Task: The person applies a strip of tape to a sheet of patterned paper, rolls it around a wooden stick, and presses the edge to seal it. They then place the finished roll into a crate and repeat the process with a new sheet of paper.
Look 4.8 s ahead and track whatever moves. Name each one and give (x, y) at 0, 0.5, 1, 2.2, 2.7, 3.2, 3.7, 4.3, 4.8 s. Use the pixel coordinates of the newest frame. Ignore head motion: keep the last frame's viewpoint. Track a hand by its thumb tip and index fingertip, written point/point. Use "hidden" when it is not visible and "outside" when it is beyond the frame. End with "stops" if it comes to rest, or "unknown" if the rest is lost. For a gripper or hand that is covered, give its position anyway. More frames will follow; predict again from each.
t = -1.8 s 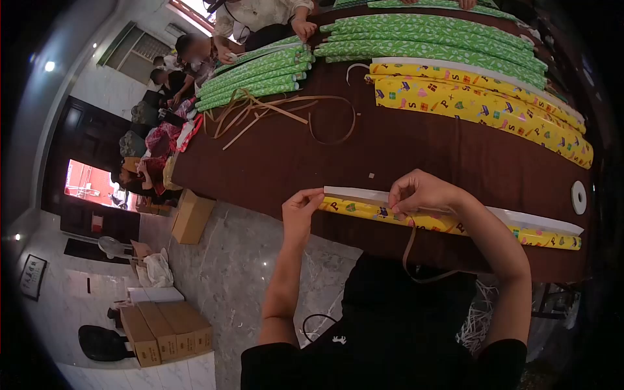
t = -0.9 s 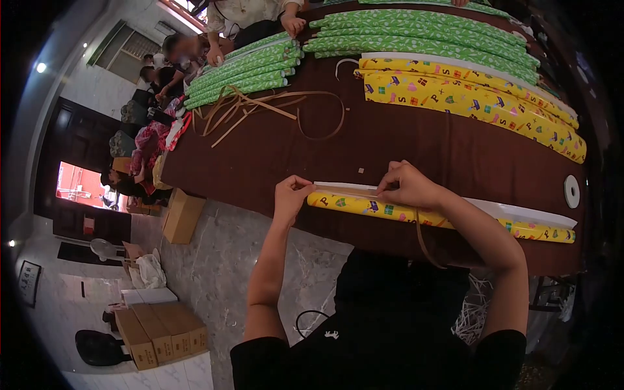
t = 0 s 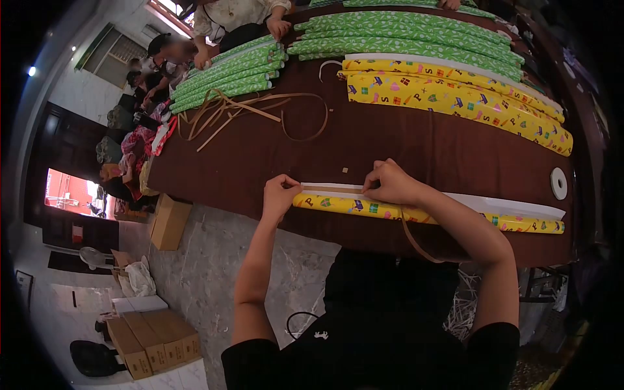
yellow patterned paper roll: (415, 214) (416, 214) (414, 213) (431, 214) (441, 216) (445, 216) (452, 216) (443, 226) (452, 227)
long thin brown strip: (402, 212) (402, 211) (402, 210) (431, 200) (443, 199) (445, 199) (453, 200) (444, 209) (456, 211)
left hand: (301, 186)/(297, 186) (302, 187)/(297, 187) (340, 204)/(338, 193) (366, 207)/(363, 191) (366, 207)/(364, 193) (367, 209)/(365, 194) (448, 221)/(447, 204) (431, 232)/(433, 212) (429, 233)/(429, 214)
right hand: (367, 194)/(367, 192) (367, 194)/(367, 192) (367, 196)/(367, 193) (458, 203)/(466, 188) (457, 201)/(466, 186) (456, 201)/(466, 187) (456, 200)/(471, 183) (439, 206)/(459, 189) (507, 219)/(510, 218)

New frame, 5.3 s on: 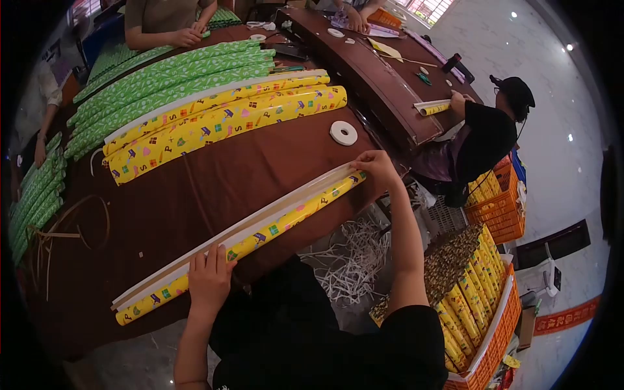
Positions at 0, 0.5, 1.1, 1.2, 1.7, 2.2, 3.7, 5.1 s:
yellow patterned paper roll: (255, 240) (256, 239) (258, 239) (257, 239) (234, 256) (232, 258) (237, 259) (277, 239)
long thin brown strip: (250, 227) (251, 226) (251, 224) (250, 225) (222, 243) (218, 246) hidden hidden
left hand: (233, 262)/(221, 247) (233, 262)/(221, 246) (233, 263)/(221, 247) (234, 262)/(221, 246) (234, 266)/(220, 252) (235, 267)/(219, 253) (235, 269)/(228, 244) (227, 270)/(235, 245)
right hand: (353, 165)/(355, 166) (347, 166)/(351, 166) (352, 165)/(356, 155) (367, 152)/(368, 146) (262, 215)/(248, 197) (245, 238)/(248, 230) (260, 258)/(244, 254) (357, 196)/(349, 204)

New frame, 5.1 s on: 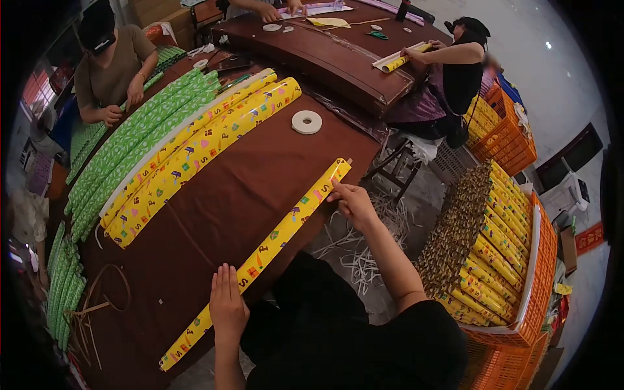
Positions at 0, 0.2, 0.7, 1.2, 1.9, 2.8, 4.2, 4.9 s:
yellow patterned paper roll: (266, 252) (265, 251) (260, 255) (259, 256) (261, 257) (266, 249) (249, 251) (242, 262)
right hand: (334, 182)/(330, 192) (328, 185)/(325, 194) (329, 180)/(327, 190) (324, 186)/(327, 192) (335, 185)/(330, 194) (351, 159)/(352, 168) (337, 151)/(336, 157) (338, 154)/(347, 146)

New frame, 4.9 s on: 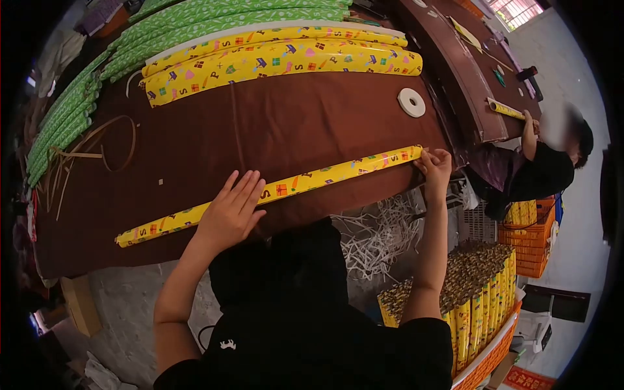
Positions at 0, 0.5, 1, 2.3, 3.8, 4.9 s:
yellow patterned paper roll: (278, 190) (278, 190) (295, 183) (291, 185) (273, 190) (241, 205)
left hand: (259, 209)/(262, 180) (258, 199)/(252, 170) (257, 199)/(253, 170) (256, 198)/(254, 169) (274, 217)/(254, 167) (141, 245)/(123, 234)
right hand: (425, 151)/(435, 150) (434, 155)/(440, 152) (260, 228)/(255, 182) (249, 241)/(257, 183) (424, 163)/(447, 145) (306, 173)/(304, 158)

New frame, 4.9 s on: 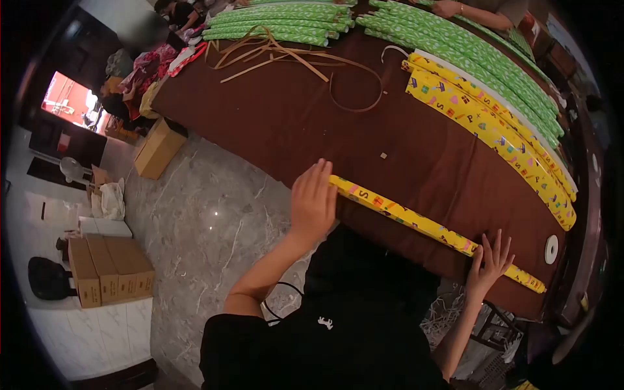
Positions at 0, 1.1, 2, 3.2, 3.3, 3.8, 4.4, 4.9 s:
yellow patterned paper roll: (444, 235) (452, 247) (452, 248) (457, 250) (459, 251) stops
left hand: (335, 186)/(328, 164) (344, 207)/(338, 182) (345, 201)/(337, 175) (344, 194)/(337, 170) (345, 193)/(339, 171) stops
right hand: (482, 247)/(486, 236) (357, 214)/(357, 203) (342, 231)/(352, 206) (406, 262)/(431, 245) (400, 254)/(426, 233) (434, 263)/(462, 249) (453, 257)/(478, 242) (456, 253)/(479, 242)

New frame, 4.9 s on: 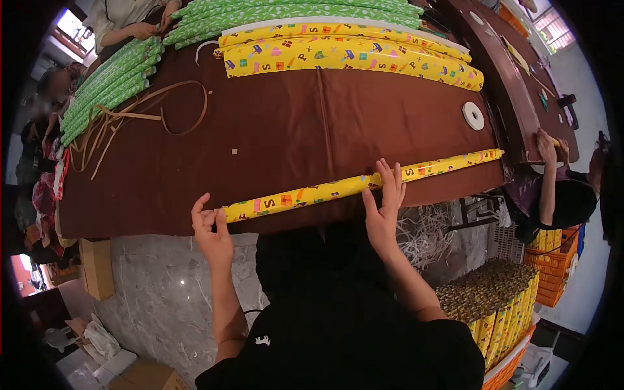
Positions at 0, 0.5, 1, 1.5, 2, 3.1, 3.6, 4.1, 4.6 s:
yellow patterned paper roll: (365, 182) (361, 183) (376, 180) (393, 176) (354, 164) (484, 151) (478, 150) (461, 151) (441, 185)
left hand: (220, 210)/(208, 195) (221, 209)/(211, 196) (218, 207)/(210, 192) (218, 205)/(211, 190) (124, 175)/(115, 150) (276, 8)/(283, 34) (268, 25)/(272, 52) (323, 34)/(323, 67) (482, 240)/(486, 227)
right hand: (362, 190)/(378, 164) (367, 195)/(384, 167) (323, 225)/(333, 181) (443, 184)/(470, 160) (461, 185)/(467, 164) (486, 180)/(473, 158) (484, 170)/(472, 157) (471, 212)/(503, 215) (442, 232)/(457, 226)

